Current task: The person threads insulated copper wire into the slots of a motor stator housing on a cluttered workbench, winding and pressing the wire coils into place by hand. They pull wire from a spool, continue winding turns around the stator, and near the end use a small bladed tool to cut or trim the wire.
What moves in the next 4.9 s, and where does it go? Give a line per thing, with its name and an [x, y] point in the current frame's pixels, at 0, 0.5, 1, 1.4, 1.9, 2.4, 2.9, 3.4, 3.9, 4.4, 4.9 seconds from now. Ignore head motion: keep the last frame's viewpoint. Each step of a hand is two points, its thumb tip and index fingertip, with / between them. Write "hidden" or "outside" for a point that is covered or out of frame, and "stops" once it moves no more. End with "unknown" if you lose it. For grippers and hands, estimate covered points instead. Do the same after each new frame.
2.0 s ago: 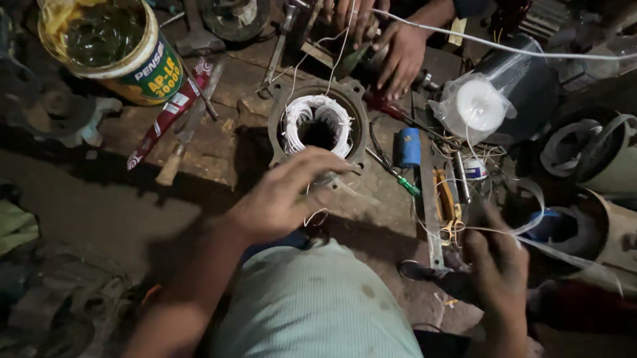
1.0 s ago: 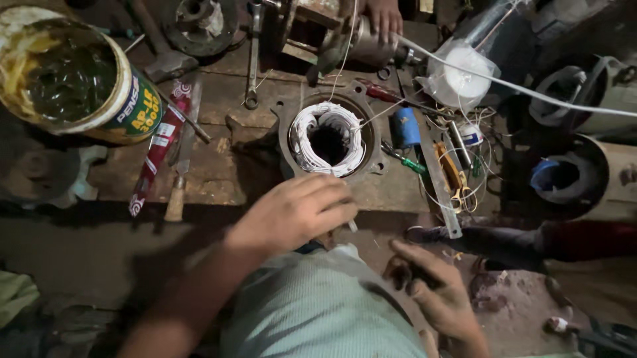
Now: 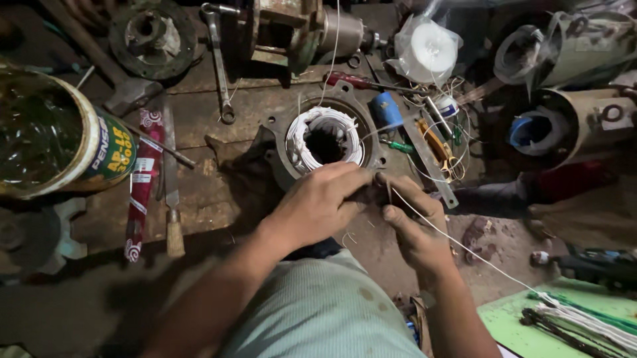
white lead wire with peeling insulation: [438, 231] [437, 239] [438, 217] [442, 231] [444, 244] [440, 235] [446, 242] [435, 249] [447, 227] [455, 220] [452, 232]
flat scraping blade: [384, 191] [396, 204] [397, 220] [398, 230] [378, 207] [376, 210] [380, 215] [384, 215] [388, 215] stops
left hand: [363, 203]/[370, 177] [371, 213]/[370, 199] [373, 214]/[365, 204] [371, 216]/[359, 206] [362, 227]/[369, 204] [350, 215]/[359, 206] [353, 217]/[367, 209] [350, 209]/[367, 200] [371, 221]/[362, 208] [369, 221]/[363, 208] [361, 218]/[363, 211]
right hand: [382, 213]/[380, 179] [395, 228]/[400, 204] [459, 339]/[446, 302] [406, 251]/[404, 225] [372, 226]/[375, 190] [377, 226]/[374, 194] [384, 232]/[381, 198] [478, 274]/[492, 228] [394, 276]/[400, 234] [390, 242]/[383, 207] [387, 243]/[385, 216]

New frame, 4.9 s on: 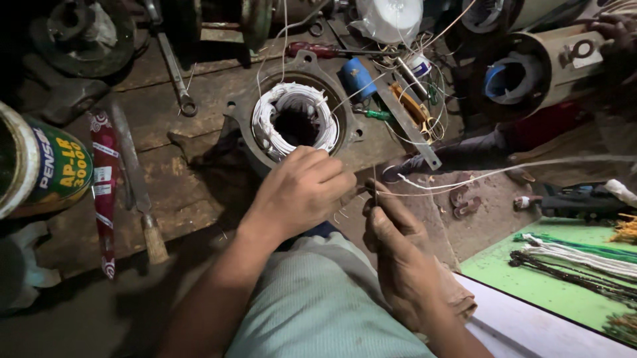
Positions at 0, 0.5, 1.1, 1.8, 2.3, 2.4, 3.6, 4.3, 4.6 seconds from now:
white lead wire with peeling insulation: [438, 192] [428, 203] [428, 194] [437, 213] [442, 213] [443, 214] [436, 195] [439, 211] [434, 216]
flat scraping blade: [375, 189] [436, 198] hidden hidden hidden hidden [373, 188] [384, 206] [390, 215]
left hand: [345, 193]/[346, 185] [334, 197]/[343, 185] [340, 196]/[344, 183] [379, 207]/[399, 193] [370, 216]/[403, 207] [370, 216]/[404, 206] [342, 197]/[350, 185] [337, 196]/[351, 185] [335, 196]/[352, 184]
right hand: [375, 214]/[369, 186] [435, 237]/[425, 210] [383, 199]/[394, 161] [429, 217]/[431, 212] [425, 214]/[427, 209] [424, 214]/[423, 209] [376, 195]/[371, 167] [397, 233]/[392, 199] [388, 231]/[382, 205]

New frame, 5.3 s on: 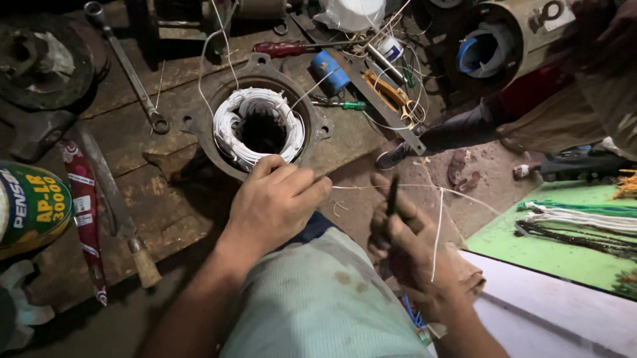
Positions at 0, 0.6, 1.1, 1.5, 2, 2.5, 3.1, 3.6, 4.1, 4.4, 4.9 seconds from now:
white lead wire with peeling insulation: [413, 186] [414, 208] [413, 197] [408, 198] [402, 173] [403, 175] [403, 187] [405, 175] [408, 178] [413, 148] [410, 154]
flat scraping blade: [392, 197] [444, 213] [406, 201] [378, 192] [346, 182] [342, 177] [344, 182] hidden hidden hidden [420, 161]
left hand: [317, 194]/[326, 186] [314, 194]/[325, 187] [316, 196]/[325, 186] [315, 195]/[324, 186] [316, 192]/[323, 184] [317, 191]/[322, 185] [315, 191]/[322, 187] [314, 193]/[319, 187] [315, 189]/[320, 183] [321, 186]/[317, 181] [321, 185]/[322, 168]
right hand: [395, 226]/[377, 184] [451, 241]/[430, 214] [352, 228]/[345, 185] [415, 223]/[412, 195] [341, 198]/[338, 165] [338, 181]/[330, 157] [351, 186]/[331, 168] [365, 220]/[355, 186] [427, 206]/[421, 180] [419, 202]/[404, 154] [431, 179]/[417, 154]

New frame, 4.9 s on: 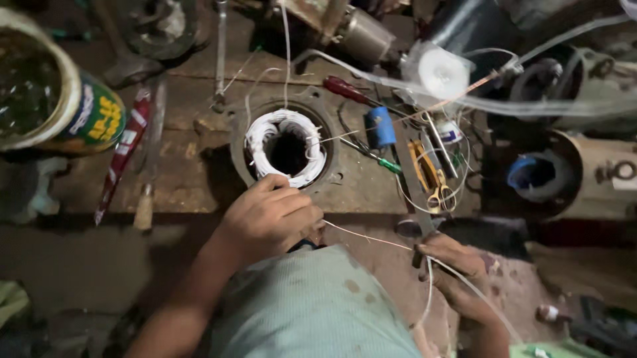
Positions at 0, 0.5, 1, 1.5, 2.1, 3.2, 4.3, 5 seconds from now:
white lead wire with peeling insulation: [398, 246] [375, 245] [375, 245] [350, 255] [332, 243] [357, 251] [319, 211] [319, 211]
white lead wire with bare copper section: [438, 104] [438, 104] [383, 173] [331, 238] [327, 239] [335, 231] [294, 222] [294, 222]
flat scraping blade: [418, 255] [393, 204] [377, 171] stops
left hand: [308, 230]/[316, 215] [337, 241]/[340, 193] [353, 155]/[371, 138] [302, 220]/[318, 206] [300, 220]/[320, 212] [303, 212]/[306, 203] outside outside
right hand: [419, 277]/[416, 247] [398, 177]/[391, 153] [428, 237]/[418, 212] [365, 257]/[356, 240] [343, 244]/[337, 233] [382, 262]/[382, 253] [333, 245]/[323, 222] [260, 252]/[260, 234]

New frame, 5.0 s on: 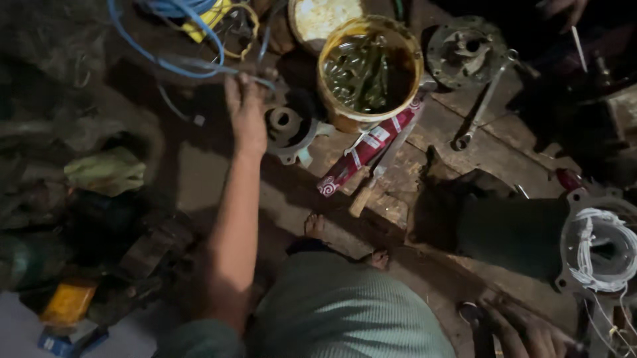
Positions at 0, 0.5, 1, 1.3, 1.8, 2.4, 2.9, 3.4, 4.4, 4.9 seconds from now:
short dirty grey cable piece: [247, 77] [246, 118] [403, 200] [420, 217] [472, 264] [450, 345] [480, 331] [397, 248] [366, 251] [327, 257]
left hand: [233, 66]/[226, 46] [182, 84]/[195, 74] [356, 207]/[370, 189] [410, 155]/[425, 157] [416, 225]/[421, 235] [418, 317]/[410, 304] [429, 310]/[437, 300] [352, 297]/[352, 291] [356, 274]/[346, 269] [323, 278]/[315, 274]
right hand: [480, 316]/[488, 300] [476, 314]/[488, 293] [531, 157]/[491, 132] [412, 233]/[398, 226] [471, 283]/[518, 266] [457, 348]/[473, 337] outside/[519, 340] [576, 357]/[609, 346] outside outside

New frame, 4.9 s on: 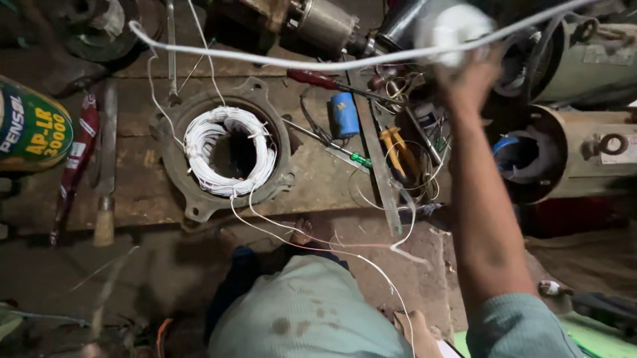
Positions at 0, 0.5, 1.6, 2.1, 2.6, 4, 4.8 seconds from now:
short dirty grey cable piece: [104, 298] [89, 273] [71, 248] [98, 258] outside hidden [95, 162]
white thread spool in plastic wrap: [456, 32] [453, 88] [403, 105] stops
left hand: [101, 325]/[102, 323] [79, 317]/[89, 315] [57, 283]/[83, 271] [43, 268]/[51, 265] outside/[22, 310] [68, 357]/[83, 349] [56, 201]/[72, 191]
right hand: [431, 52]/[472, 11] [446, 110]/[470, 87] [255, 246]/[264, 239] [128, 266]/[151, 255] outside unknown

